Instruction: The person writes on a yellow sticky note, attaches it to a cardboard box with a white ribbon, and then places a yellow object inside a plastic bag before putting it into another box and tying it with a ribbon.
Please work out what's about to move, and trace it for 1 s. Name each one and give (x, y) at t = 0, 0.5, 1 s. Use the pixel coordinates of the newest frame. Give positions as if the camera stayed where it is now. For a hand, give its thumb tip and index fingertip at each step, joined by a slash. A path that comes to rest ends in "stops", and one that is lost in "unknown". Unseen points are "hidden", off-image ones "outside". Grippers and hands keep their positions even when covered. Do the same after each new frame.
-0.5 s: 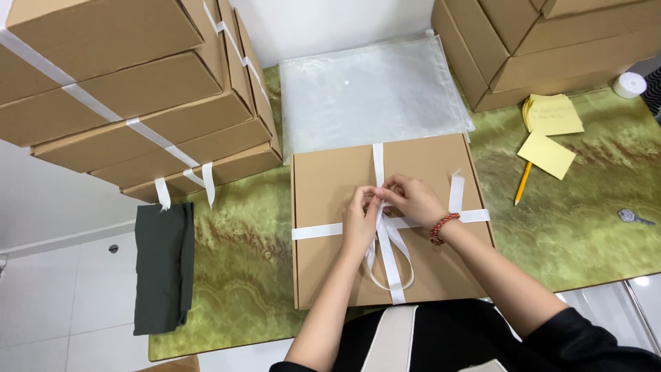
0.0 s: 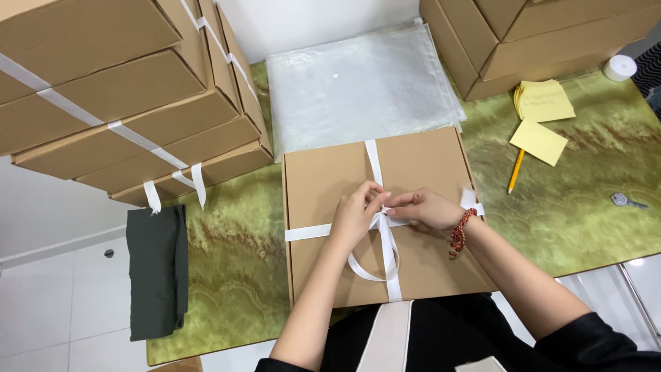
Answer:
left hand: (388, 195)/(383, 194) (393, 200)/(384, 195) (390, 232)/(376, 180)

